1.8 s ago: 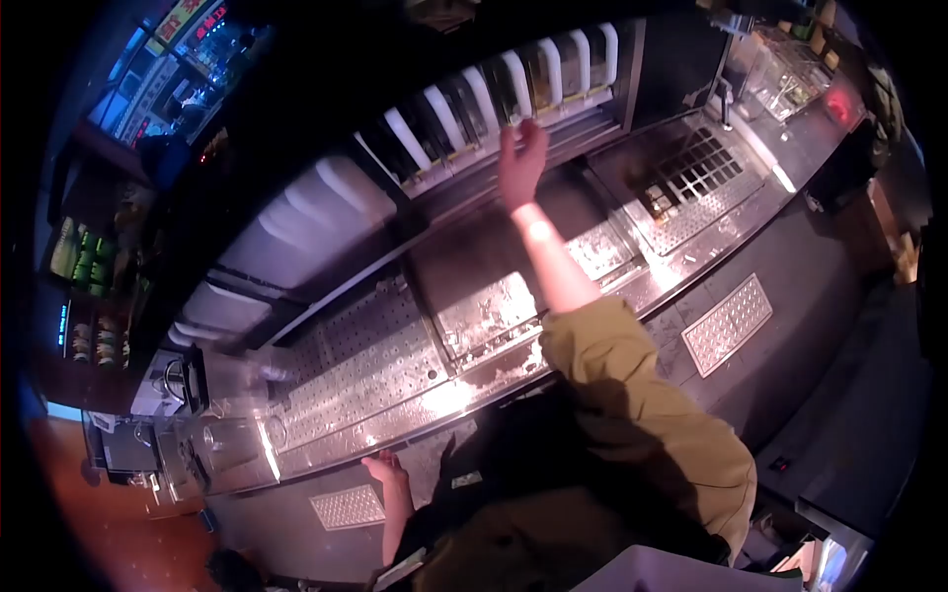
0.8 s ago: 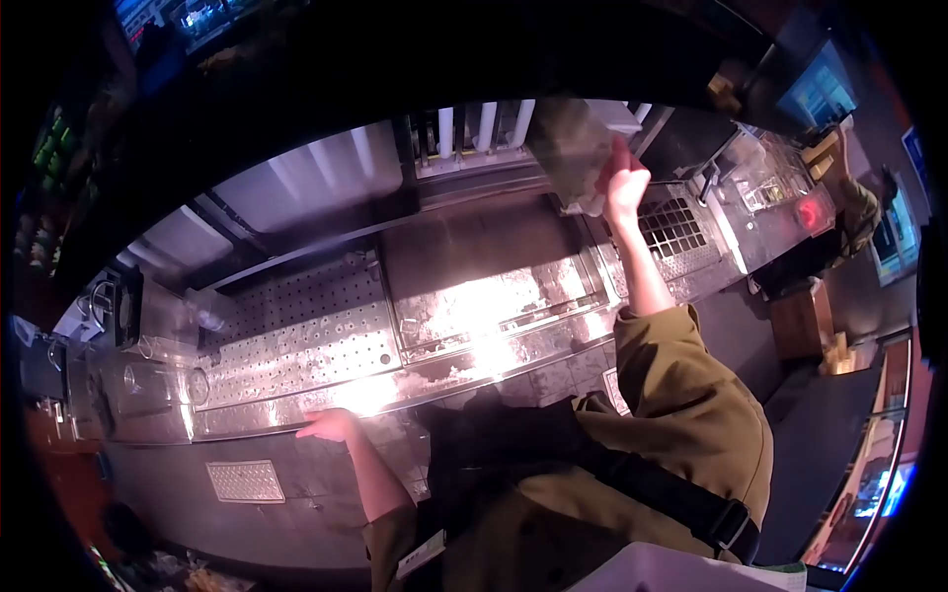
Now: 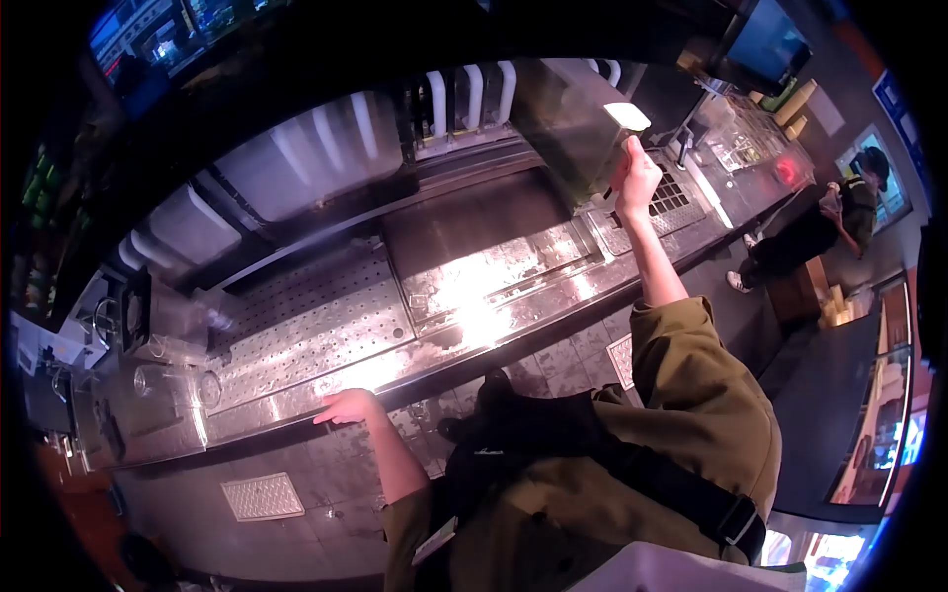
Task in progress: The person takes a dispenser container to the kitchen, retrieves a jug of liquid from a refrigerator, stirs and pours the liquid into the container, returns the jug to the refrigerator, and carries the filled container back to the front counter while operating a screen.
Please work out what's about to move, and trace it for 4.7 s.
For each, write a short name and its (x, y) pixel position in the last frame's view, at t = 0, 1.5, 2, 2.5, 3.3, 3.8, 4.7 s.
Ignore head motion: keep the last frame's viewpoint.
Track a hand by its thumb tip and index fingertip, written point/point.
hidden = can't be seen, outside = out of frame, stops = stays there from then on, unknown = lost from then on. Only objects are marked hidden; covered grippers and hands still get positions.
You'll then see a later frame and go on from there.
clear narrow dispenser container with white handle: (572, 130) (146, 550) (133, 574) hidden hidden hidden hidden
long white dispenser lid with stirrer: (600, 92) (114, 539) hidden hidden hidden hidden hidden
left hand: (324, 399)/(314, 422) (201, 558)/(201, 557) (159, 564)/(161, 565) (119, 554)/(119, 551) unknown
right hand: (635, 139)/(625, 164) (162, 556)/(171, 562) (127, 574)/(138, 580) unknown

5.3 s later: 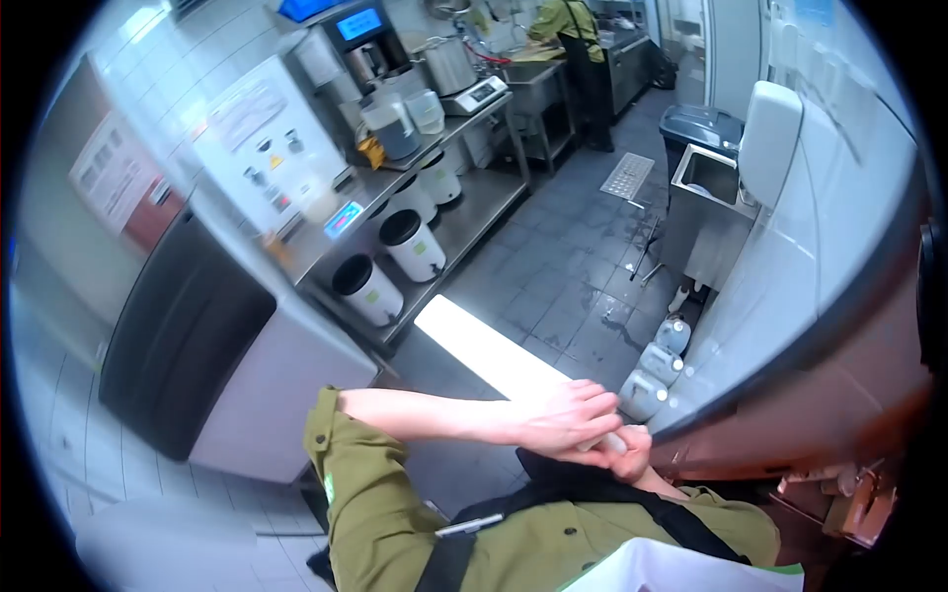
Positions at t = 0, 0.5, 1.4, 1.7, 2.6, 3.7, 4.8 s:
clear narrow dispenser container with white handle: (501, 377) (480, 191) (634, 64) (656, 47) (648, 26) (626, 26) (626, 26)
long white dispenser lid with stirrer: (496, 355) (485, 132) (634, 34) (637, 25) (623, 29) stops
left hand: (595, 458)/(604, 422) (514, 167)/(525, 162) (619, 18)/(621, 14) (627, 3)/(628, 5) (619, 29)/(619, 29) (645, 40)/(645, 40) (673, 3)/(673, 2)
right hand: (592, 441)/(593, 433) (524, 185)/(527, 182) (636, 56)/(639, 59) (660, 43)/(662, 46) (655, 21)/(657, 24) (676, 32)/(676, 33) (681, 8)/(682, 8)

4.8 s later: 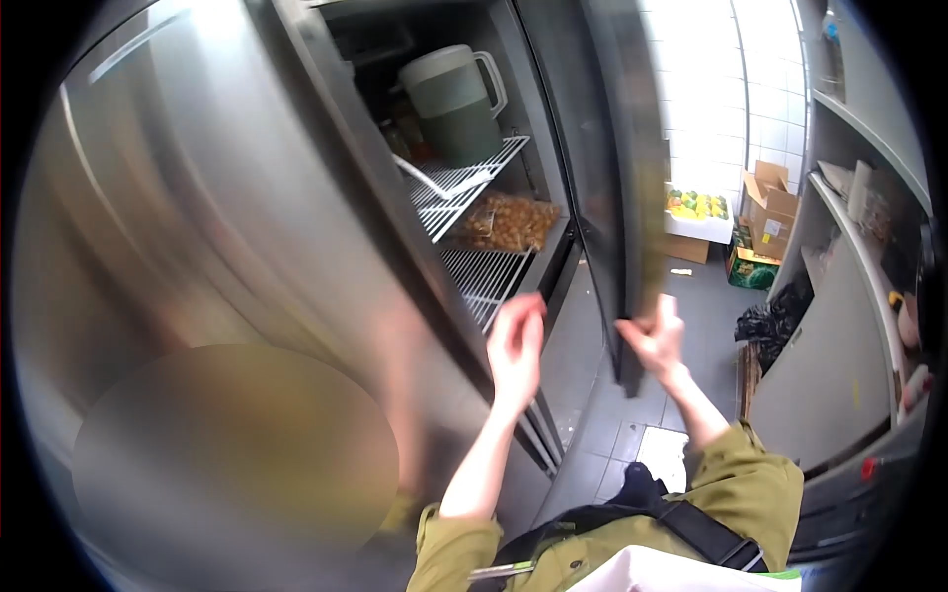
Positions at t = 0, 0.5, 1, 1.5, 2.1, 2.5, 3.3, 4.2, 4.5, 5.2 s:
stainless steel refrigerator door: (607, 178) (672, 106) (649, 101) (608, 137) (317, 501) (201, 581) hidden hidden hidden hidden
translucent plastic jug: (452, 111) (468, 94) (526, 100) (695, 216) outside hidden hidden hidden hidden hidden
round white jug lid: (436, 64) (450, 59) (494, 45) (657, 179) outside hidden hidden hidden hidden hidden
left hand: (530, 315)/(529, 297) (494, 52)/(475, 65) (502, 48)/(503, 57) (668, 250)/(655, 255) outside outside unknown
right hand: (627, 322)/(648, 301) (790, 211)/(798, 208) (597, 125)/(585, 115) (580, 172)/(547, 185) (375, 553)/outside outside unknown

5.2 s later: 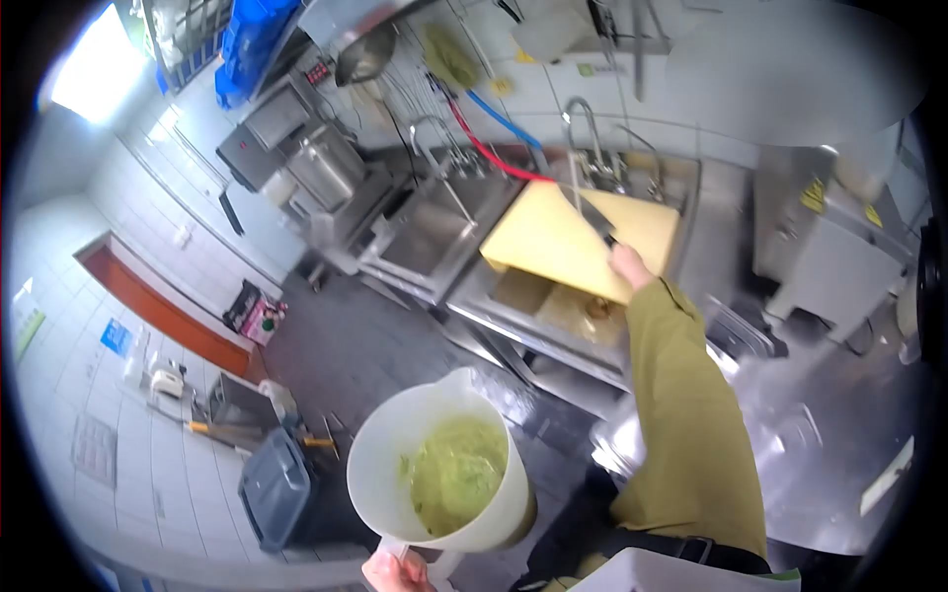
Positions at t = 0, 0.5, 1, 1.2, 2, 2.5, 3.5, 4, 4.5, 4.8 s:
translucent plastic jug: (441, 466) (376, 302) (372, 276) (372, 279) (408, 302) (411, 315) (403, 272) (411, 252) stops
black-handled kitchen knife: (595, 221) (573, 195) (568, 193) (575, 182) (380, 285) (373, 298) (396, 274) (407, 237) stops
left hand: (385, 549)/(403, 542) (318, 340)/(330, 356) (332, 302)/(332, 322) (334, 302)/(336, 321) (373, 331)/(373, 345) (375, 337)/(379, 355) (365, 298)/(375, 318) (378, 280)/(387, 293) (381, 272)/(391, 290) (382, 271)/(390, 290)
right hand: (612, 253)/(615, 251) (575, 194)/(577, 201) (580, 204)/(582, 204) (601, 194)/(589, 180) (379, 264)/(372, 250) (372, 284)/(379, 278) (383, 252)/(393, 245) (400, 222)/(410, 214) (399, 220)/(409, 214) (395, 214)/(403, 207)

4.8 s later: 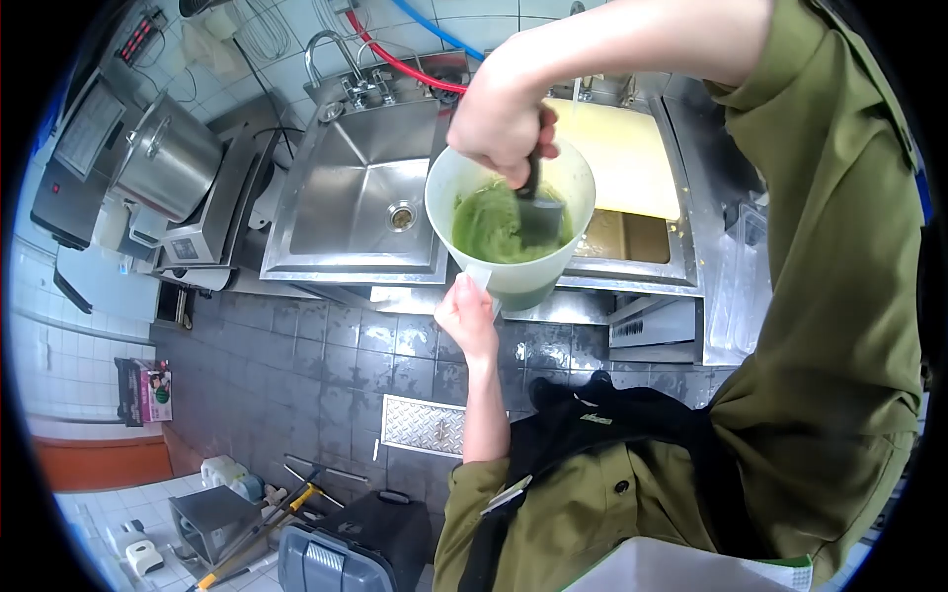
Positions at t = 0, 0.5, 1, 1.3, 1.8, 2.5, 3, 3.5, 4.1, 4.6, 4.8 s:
translucent plastic jug: (510, 216) (509, 215) (514, 211) (517, 217) (520, 205) (522, 202) (525, 197) (512, 213) (460, 252) (634, 286) (743, 315)
black-handled kitchen knife: (536, 210) (533, 171) (554, 167) (628, 156) (583, 133) (566, 126) (572, 139) (595, 180) (596, 150) (596, 162) (599, 162)
left hand: (456, 278)/(482, 305) (458, 272)/(484, 300) (463, 256)/(489, 279) (465, 262)/(490, 284) (461, 266)/(490, 296) (461, 267)/(490, 300) (458, 271)/(485, 300) (428, 294)/(466, 318) (355, 386)/(426, 385) (481, 391)/(557, 409) (688, 381)/(706, 394)
right hand: (517, 162)/(536, 147) (540, 141)/(558, 127) (692, 145)/(690, 117) (784, 166)/(762, 172) (629, 150)/(623, 157) (623, 163)/(608, 137) (624, 176)/(618, 155) (622, 233)/(619, 230) (618, 188)/(610, 190) (692, 222)/(677, 214) (830, 346)/(817, 330)

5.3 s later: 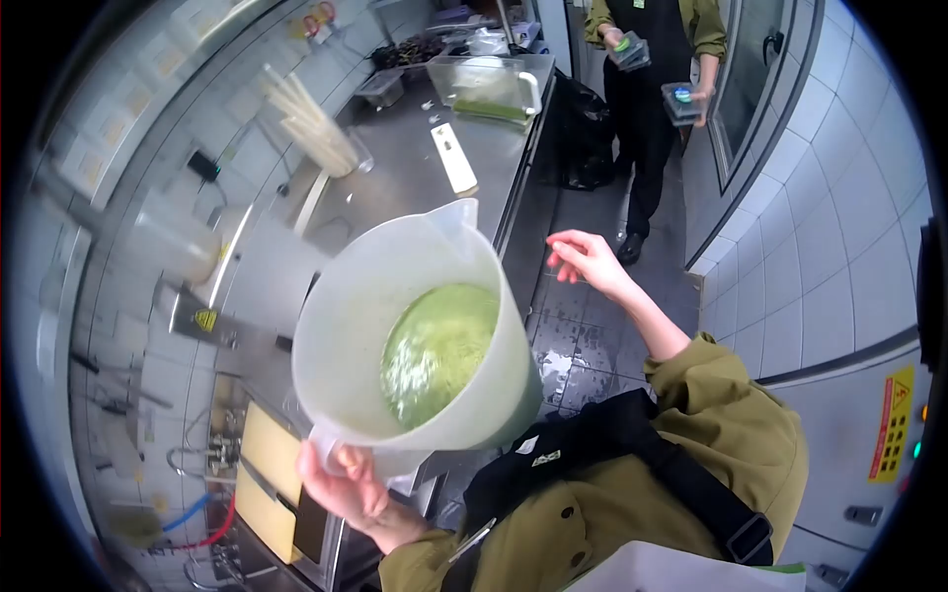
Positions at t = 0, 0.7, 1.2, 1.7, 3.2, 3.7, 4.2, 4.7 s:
translucent plastic jug: (418, 337) (493, 89) (496, 86) (493, 91) (518, 50) (514, 46) (510, 43) (511, 32)
left hand: (287, 442)/(329, 449) (439, 101)/(453, 113) (454, 104)/(469, 112) (435, 108)/(451, 115) (508, 33)/(515, 42) (504, 10)/(517, 23) (501, 5)/(512, 18) (500, 4)/(511, 15)
right hand: (556, 244)/(547, 243) (525, 108)/(543, 93) (513, 116)/(519, 113) (521, 149)/(519, 150) (569, 62)/(536, 68) (561, 60)/(532, 78) (557, 57)/(528, 73) unknown

